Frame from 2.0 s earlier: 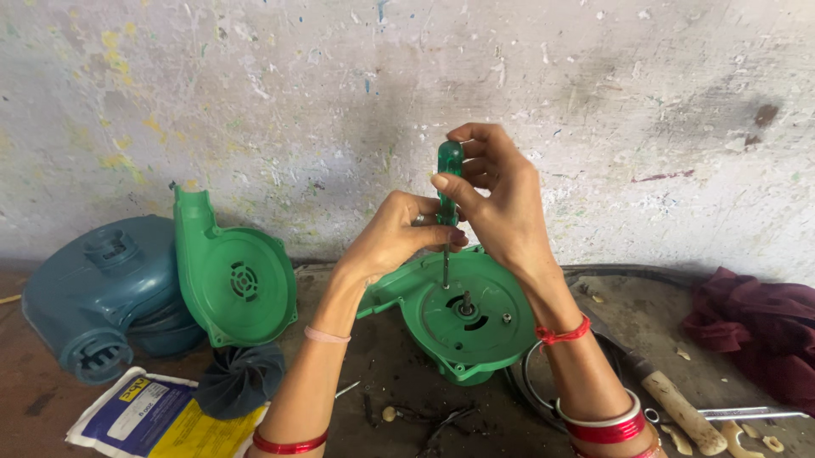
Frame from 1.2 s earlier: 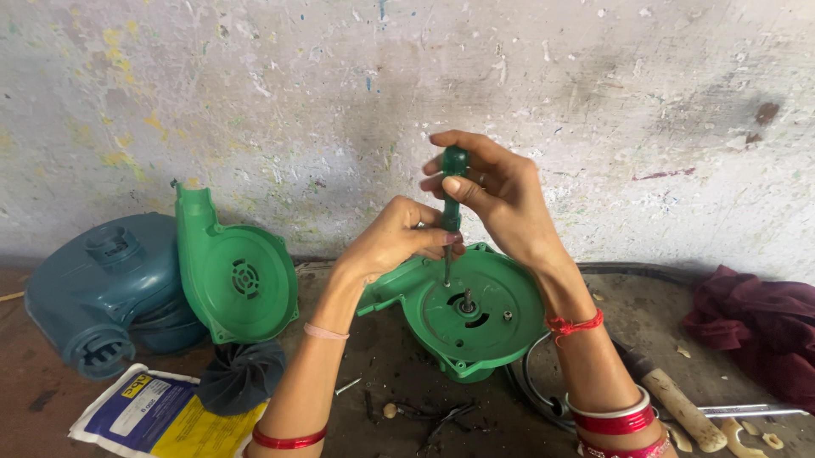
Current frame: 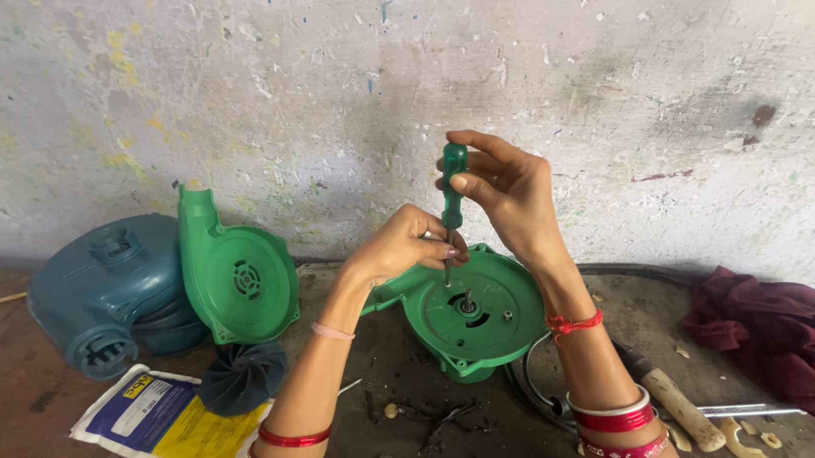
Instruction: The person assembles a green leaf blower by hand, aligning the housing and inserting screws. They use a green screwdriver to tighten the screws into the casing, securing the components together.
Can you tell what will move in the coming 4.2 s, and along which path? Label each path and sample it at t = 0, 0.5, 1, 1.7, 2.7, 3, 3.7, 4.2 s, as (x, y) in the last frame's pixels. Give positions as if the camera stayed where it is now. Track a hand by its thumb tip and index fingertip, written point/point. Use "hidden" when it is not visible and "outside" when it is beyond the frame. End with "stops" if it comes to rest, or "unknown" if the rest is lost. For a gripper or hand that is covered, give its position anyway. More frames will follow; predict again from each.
left hand: (453, 250)/(461, 251) (450, 253)/(459, 254) (449, 259)/(458, 259) (447, 266)/(457, 263) (449, 274)/(458, 269) (455, 276)/(456, 269) (459, 259)/(460, 259) (449, 269)/(449, 248)
right hand: (451, 180)/(450, 133) (449, 180)/(443, 136) (452, 179)/(446, 135) (442, 189)/(436, 144) (446, 182)/(440, 140) (442, 189)/(450, 146) (449, 180)/(455, 144) (456, 174)/(443, 143)

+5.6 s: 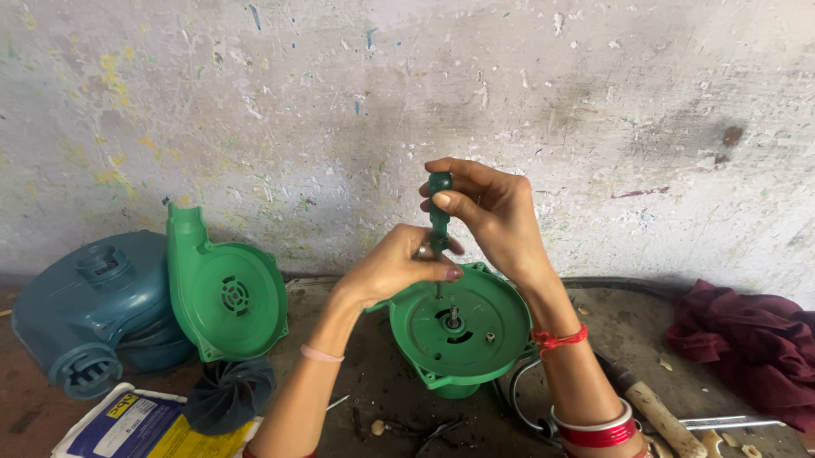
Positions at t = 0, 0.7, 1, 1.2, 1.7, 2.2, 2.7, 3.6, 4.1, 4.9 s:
green-handled screwdriver: (439, 232) (443, 229) (463, 227) (475, 231) (439, 230) (433, 235) (434, 235) (500, 239) (490, 243) (493, 242)
left hand: (449, 278)/(455, 259) (433, 292)/(433, 271) (421, 297)/(423, 279) (421, 294)/(423, 277) (441, 268)/(442, 259) (438, 267)/(440, 264) (439, 267)/(442, 263) (499, 289)/(500, 282) (493, 286)/(494, 276) (492, 286)/(493, 277)
right hand: (438, 197)/(430, 168) (440, 195)/(433, 164) (454, 190)/(480, 165) (463, 182)/(473, 157) (438, 200)/(427, 164) (433, 205)/(419, 172) (424, 212)/(433, 170) (499, 211)/(494, 156) (495, 213)/(488, 161) (496, 216)/(489, 163)

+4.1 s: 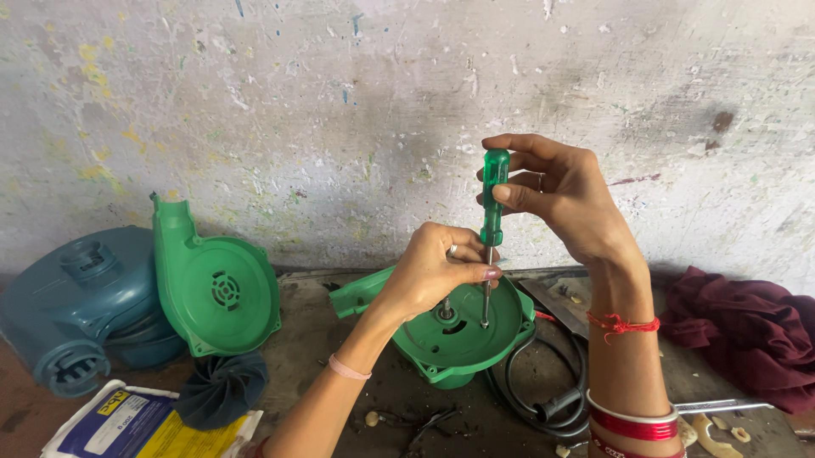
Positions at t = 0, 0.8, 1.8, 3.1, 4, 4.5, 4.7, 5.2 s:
green-handled screwdriver: (492, 229) (494, 228) (509, 236) (502, 237) (501, 234) stops
left hand: (494, 272)/(495, 262) (494, 272)/(494, 263) (501, 283)/(505, 272) (500, 291)/(505, 287) (499, 295)/(504, 292) (498, 301)/(504, 299) (502, 307)/(503, 304) (493, 305)/(502, 306)
right hand: (496, 199)/(489, 147) (497, 201)/(490, 149) (515, 210)/(510, 158) (502, 202)/(495, 161) (507, 194)/(499, 157) (500, 207)/(483, 165) (495, 205)/(500, 161) (507, 190)/(485, 135)

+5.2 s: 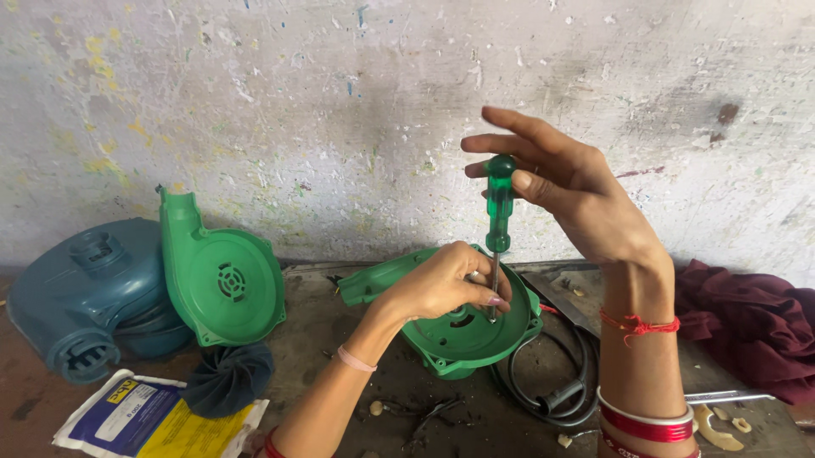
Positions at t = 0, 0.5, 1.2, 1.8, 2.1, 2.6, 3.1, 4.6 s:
green-handled screwdriver: (498, 230) (514, 238) (503, 234) (517, 244) (506, 236) (522, 239) (514, 239) (520, 243)
left hand: (495, 302)/(504, 302) (508, 296)/(510, 295) (504, 298)/(510, 297) (511, 307)/(509, 303) (506, 295)/(512, 295) (506, 300)/(513, 299) (503, 299)/(510, 300) (508, 311)/(510, 307)
right hand: (510, 185)/(487, 129) (505, 196)/(509, 160) (494, 197)/(494, 164) (538, 207)/(527, 170) (521, 193)/(521, 155) (523, 192)/(530, 165) (519, 197)/(506, 164) (527, 208)/(525, 170)

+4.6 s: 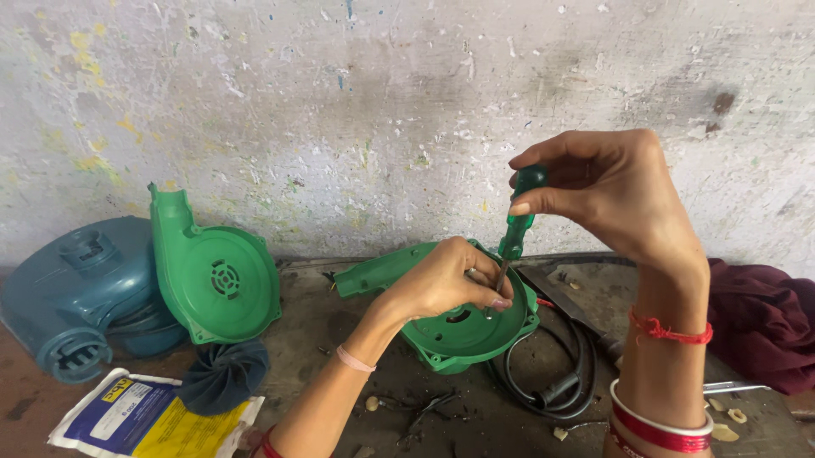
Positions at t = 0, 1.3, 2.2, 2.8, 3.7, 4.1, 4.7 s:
green-handled screwdriver: (513, 237) (507, 238) (498, 235) (497, 234) (494, 232) (505, 236) (499, 232)
right hand: (520, 200)/(517, 162) (515, 204)/(510, 167) (506, 201)/(484, 164) (506, 196)/(494, 162) (501, 196)/(481, 160) (514, 200)/(510, 160) (501, 203)/(487, 163)

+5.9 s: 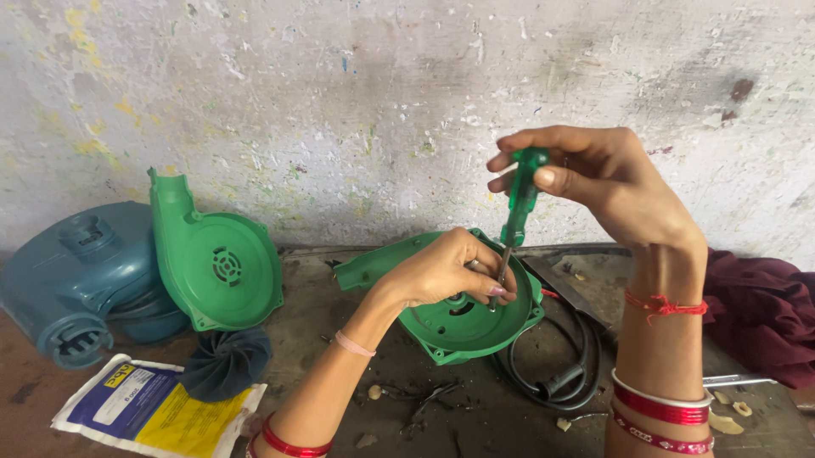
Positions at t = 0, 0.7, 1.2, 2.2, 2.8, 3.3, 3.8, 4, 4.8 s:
green-handled screwdriver: (514, 225) (507, 230) (506, 229) (509, 231) (512, 227) (511, 229) (509, 228) (496, 225) (514, 229)
left hand: (500, 292)/(513, 290) (509, 278)/(517, 273) (507, 276)/(515, 273) (507, 277)/(519, 275) (507, 274)/(514, 279) (505, 279)/(513, 280) (501, 290)/(507, 286) (501, 291)/(506, 285) (507, 292)/(511, 289)
right hand: (530, 183)/(509, 147) (517, 192)/(502, 157) (513, 190)/(507, 153) (525, 189)/(513, 160) (510, 181)/(523, 149) (522, 182)/(510, 151) (510, 185)/(513, 151) (491, 185)/(491, 149) (527, 186)/(518, 156)

